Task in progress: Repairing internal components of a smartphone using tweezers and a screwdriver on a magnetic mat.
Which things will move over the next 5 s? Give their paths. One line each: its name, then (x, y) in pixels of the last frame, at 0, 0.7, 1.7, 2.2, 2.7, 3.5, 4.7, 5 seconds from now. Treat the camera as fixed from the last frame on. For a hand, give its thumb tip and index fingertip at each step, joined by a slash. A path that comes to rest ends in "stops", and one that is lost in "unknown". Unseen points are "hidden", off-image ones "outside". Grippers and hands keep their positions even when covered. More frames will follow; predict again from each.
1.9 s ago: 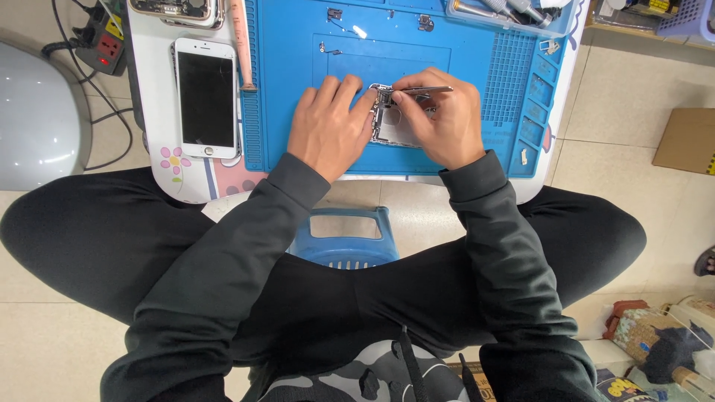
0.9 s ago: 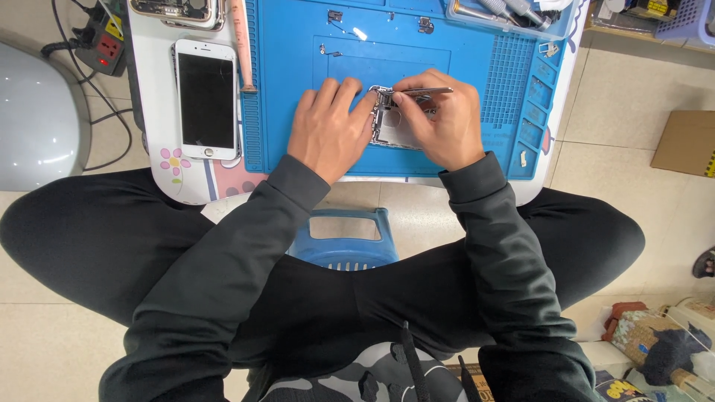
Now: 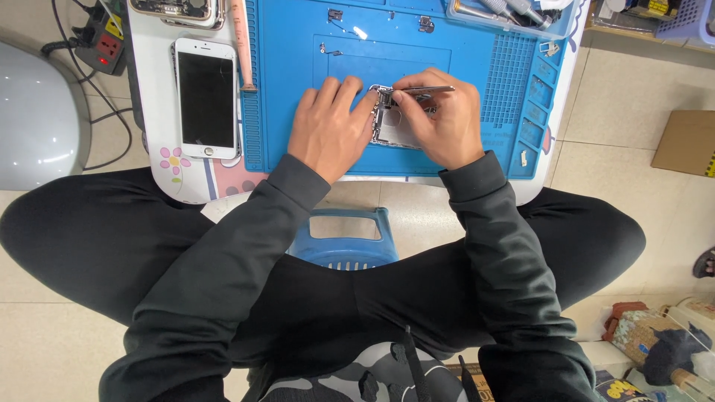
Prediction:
curved metal tweezers: (420, 89) (439, 82) (443, 79) (443, 79) (441, 77) (420, 111) (412, 122) (412, 123)
right hand: (398, 90)/(395, 91) (415, 81)/(412, 80) (425, 78)/(422, 72) (424, 76)/(422, 73) (422, 76)/(420, 73) (407, 98)/(396, 95) (396, 109)/(392, 104) (396, 109)/(392, 103)

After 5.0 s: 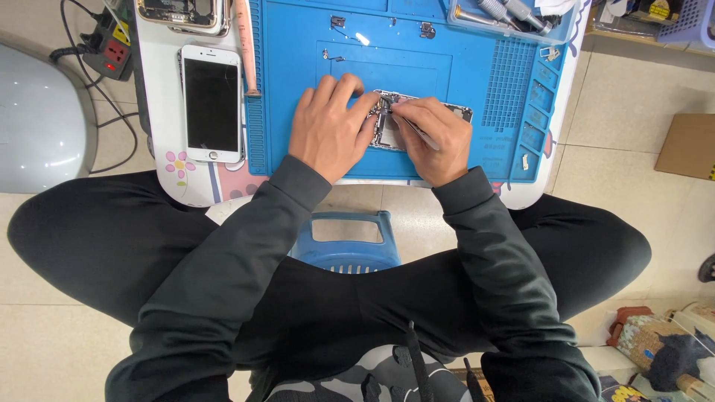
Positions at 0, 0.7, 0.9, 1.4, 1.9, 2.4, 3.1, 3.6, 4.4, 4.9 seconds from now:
curved metal tweezers: (413, 127) (419, 122) (418, 121) (417, 121) (416, 120) (496, 104) (487, 109) stops
gray precision screwdriver: (518, 9) (518, 9) (518, 9) (518, 9) (518, 9) (518, 9) (518, 9) (523, 4) (464, 64) (421, 81)
right hand: (397, 114)/(393, 108) (402, 110)/(397, 107) (402, 108)/(395, 105) (399, 109)/(394, 105) (399, 109)/(393, 103) (492, 87)/(485, 80) (532, 51)/(527, 46) (527, 12)/(542, 5) (449, 65)/(449, 60) (402, 87)/(404, 78)

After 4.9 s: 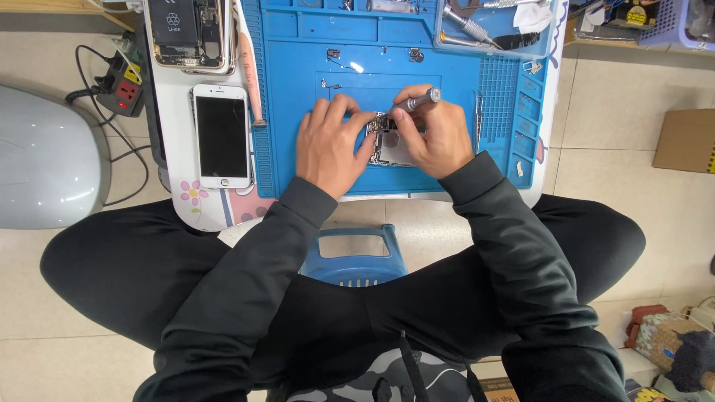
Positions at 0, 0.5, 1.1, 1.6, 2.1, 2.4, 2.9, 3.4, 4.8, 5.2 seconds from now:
gray precision screwdriver: (413, 103) (404, 108) (398, 112) (394, 106) (393, 111) (394, 107) hidden hidden hidden hidden
right hand: (397, 108)/(398, 100) (390, 112)/(391, 104) (387, 115)/(388, 105) (378, 111)/(383, 99) (371, 111)/(382, 94) (387, 97)/(380, 95) (379, 96)/(374, 93) (372, 99)/(375, 94) (377, 96)/(376, 87) (382, 95)/(381, 94)

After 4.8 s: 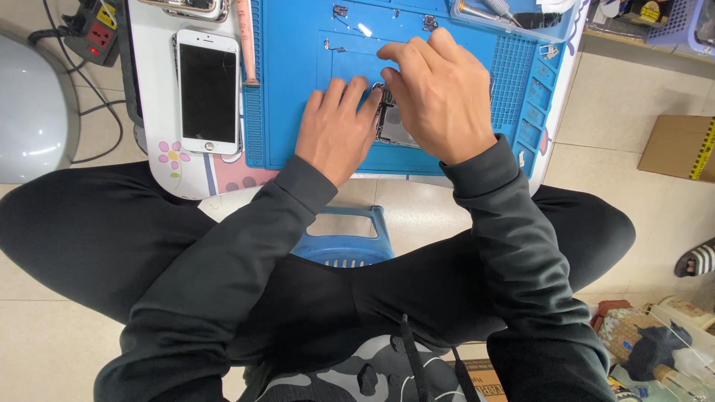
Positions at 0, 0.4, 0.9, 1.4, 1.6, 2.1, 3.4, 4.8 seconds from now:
gray precision screwdriver: hidden hidden (467, 54) (476, 55) (478, 54) (479, 55) outside (525, 6)
left hand: (375, 112)/(377, 89) (376, 114)/(378, 89) (374, 115)/(375, 89) (361, 109)/(377, 89) (361, 109)/(375, 89) (362, 110)/(377, 89) (365, 113)/(382, 88) (373, 127)/(367, 116)
right hand: (388, 63)/(387, 53) (394, 62)/(393, 62) (483, 35)/(480, 25) (464, 51)/(462, 60) (464, 49)/(462, 57) (467, 46)/(464, 55) (542, 9)/outside (450, 126)/(466, 98)

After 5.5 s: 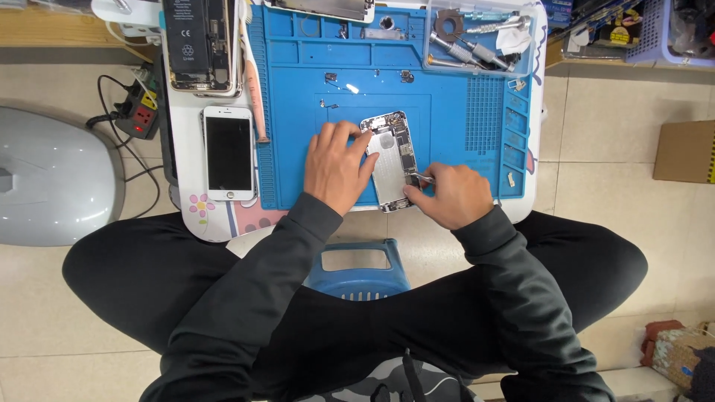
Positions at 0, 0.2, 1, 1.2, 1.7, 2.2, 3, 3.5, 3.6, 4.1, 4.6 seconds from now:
curved metal tweezers: (423, 178) (412, 192) (455, 136) (454, 139) (452, 140) (453, 139) (453, 139) (450, 130) (449, 129) (420, 133) (445, 148)
left hand: (375, 152)/(369, 138) (377, 156)/(373, 138) (378, 134)/(376, 129) (378, 129)/(376, 129) (372, 118)/(373, 126) (370, 120)/(373, 123) (375, 118)/(373, 124) (379, 129)/(373, 124) (376, 128)/(371, 127) (377, 139)/(371, 127) (373, 157)/(370, 130)
right hand: (409, 185)/(429, 188) (397, 199)/(414, 199) (448, 137)/(452, 132) (447, 139)/(451, 132) (444, 139)/(451, 133) (444, 139)/(452, 132) (445, 139)/(451, 131) (447, 130)/(452, 128) (446, 130)/(452, 128) (407, 124)/(407, 126) (383, 123)/(386, 128)

